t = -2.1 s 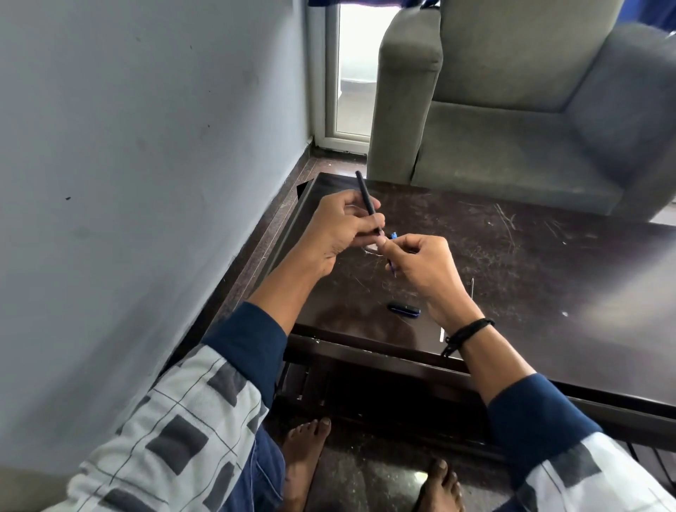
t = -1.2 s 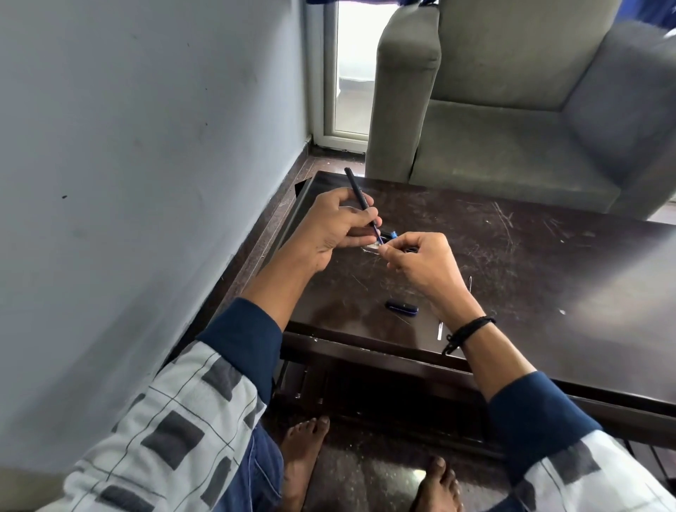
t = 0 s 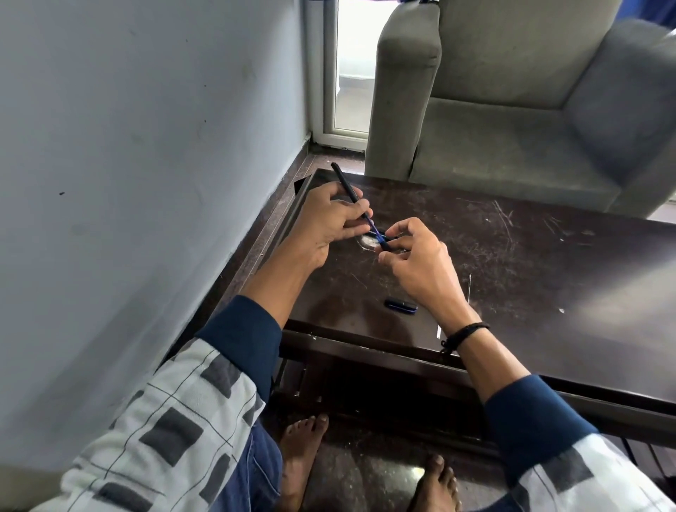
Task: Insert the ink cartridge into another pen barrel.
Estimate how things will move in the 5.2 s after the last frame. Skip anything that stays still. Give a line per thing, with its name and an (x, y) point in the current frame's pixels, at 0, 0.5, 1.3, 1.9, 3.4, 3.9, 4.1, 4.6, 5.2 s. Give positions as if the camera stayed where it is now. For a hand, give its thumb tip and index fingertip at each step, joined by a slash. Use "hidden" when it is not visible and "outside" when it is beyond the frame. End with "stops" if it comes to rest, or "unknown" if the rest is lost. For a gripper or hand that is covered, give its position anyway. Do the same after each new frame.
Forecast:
black pen barrel: (350, 190) (363, 202) (363, 202) (364, 201) (365, 202) (367, 203) (367, 203) (367, 203) (347, 194)
blue pen tip section: (382, 242) (385, 235) (384, 232) (384, 231) (383, 229) (386, 232) (384, 234) (386, 237) (376, 229)
black pen cap with blue clip: (400, 306) (400, 306) (400, 306) (400, 306) (400, 306) (400, 306) (400, 306) (400, 306) (384, 260)
left hand: (365, 206)/(362, 200) (380, 218)/(375, 212) (377, 214)/(375, 207) (376, 214)/(372, 208) (377, 216)/(376, 209) (377, 215)/(377, 208) (376, 217)/(377, 209) (375, 213)/(378, 205) (360, 200)/(360, 194)
right hand: (382, 253)/(388, 236) (387, 241)/(388, 232) (386, 235)/(385, 244) (386, 233)/(380, 250) (386, 228)/(384, 246) (391, 230)/(384, 251) (389, 224)/(381, 250) (388, 229)/(374, 254) (381, 270)/(386, 264)

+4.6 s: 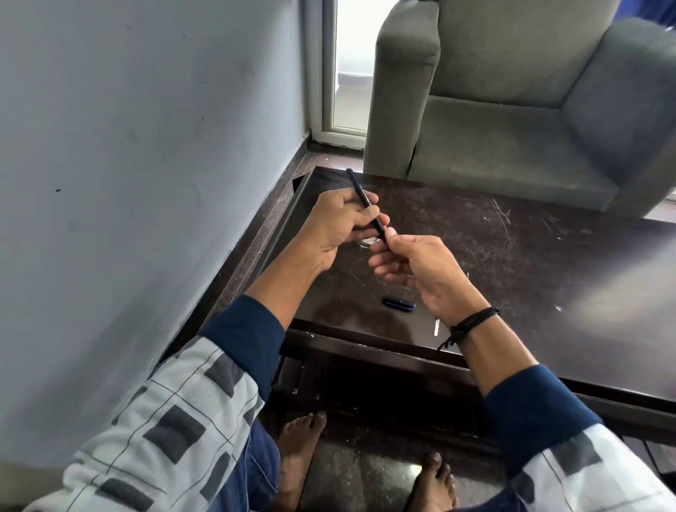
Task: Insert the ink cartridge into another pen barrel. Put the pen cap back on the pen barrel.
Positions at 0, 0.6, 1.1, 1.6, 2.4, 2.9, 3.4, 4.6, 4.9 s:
black pen barrel: (365, 201) (346, 192) (359, 201) (373, 216) (382, 241) (375, 238) (380, 242) stops
blue pen tip section: (384, 235) (374, 227) hidden hidden hidden hidden hidden hidden hidden
black pen cap with blue clip: (398, 304) (382, 258) (384, 241) (393, 243) (406, 249) (396, 245) (402, 250) stops
bunch of blue ink refills: (436, 326) (436, 326) (436, 326) (436, 326) (436, 326) (436, 326) (436, 326) (382, 295) (329, 283)
left hand: (373, 211)/(376, 203) (358, 198)/(358, 192) (370, 208)/(368, 203) (387, 229)/(385, 221) (352, 197)/(318, 186) (344, 188)/(319, 179) (359, 203)/(338, 188) (300, 183)/(287, 171) (299, 178)/(287, 168)
right hand: (386, 227)/(372, 252) (379, 268)/(384, 262) (381, 246)/(388, 241) (392, 248)/(395, 243) (401, 254)/(404, 246) (407, 239)/(407, 231) (445, 283)/(460, 269) (393, 287)/(394, 278) (342, 272)/(341, 264)

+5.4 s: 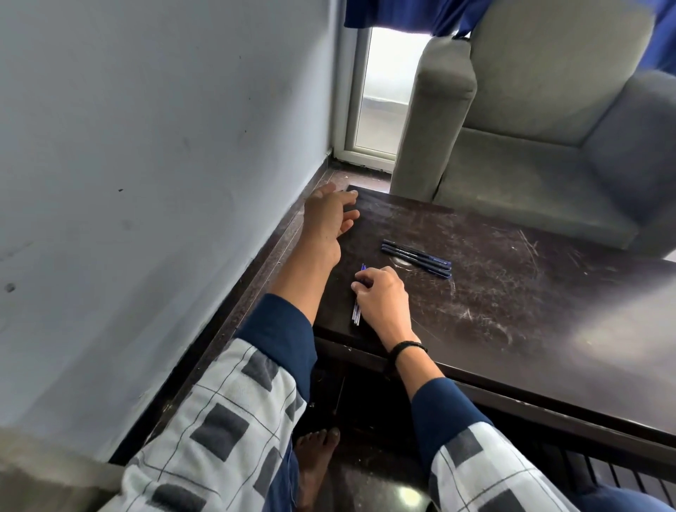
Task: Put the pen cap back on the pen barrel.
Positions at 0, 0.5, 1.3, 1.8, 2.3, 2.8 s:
black pen barrel: (414, 263) (414, 263) (412, 265) (481, 330) (500, 329) (501, 325)
black pen cap with blue clip: (438, 272) (438, 272) (458, 315) (472, 345) (498, 352) hidden
pair of black pens: (416, 254) (416, 254) (410, 259) (474, 325) (490, 327) (491, 322)
left hand: (355, 194)/(342, 186) (364, 197)/(348, 187) (374, 201)/(358, 191) (390, 213)/(374, 198) stops
right hand: (358, 282)/(358, 276) (365, 283)/(363, 279) (430, 270)/(413, 255) (511, 327)/(468, 316) (490, 317)/(500, 318) (487, 328)/(495, 318)

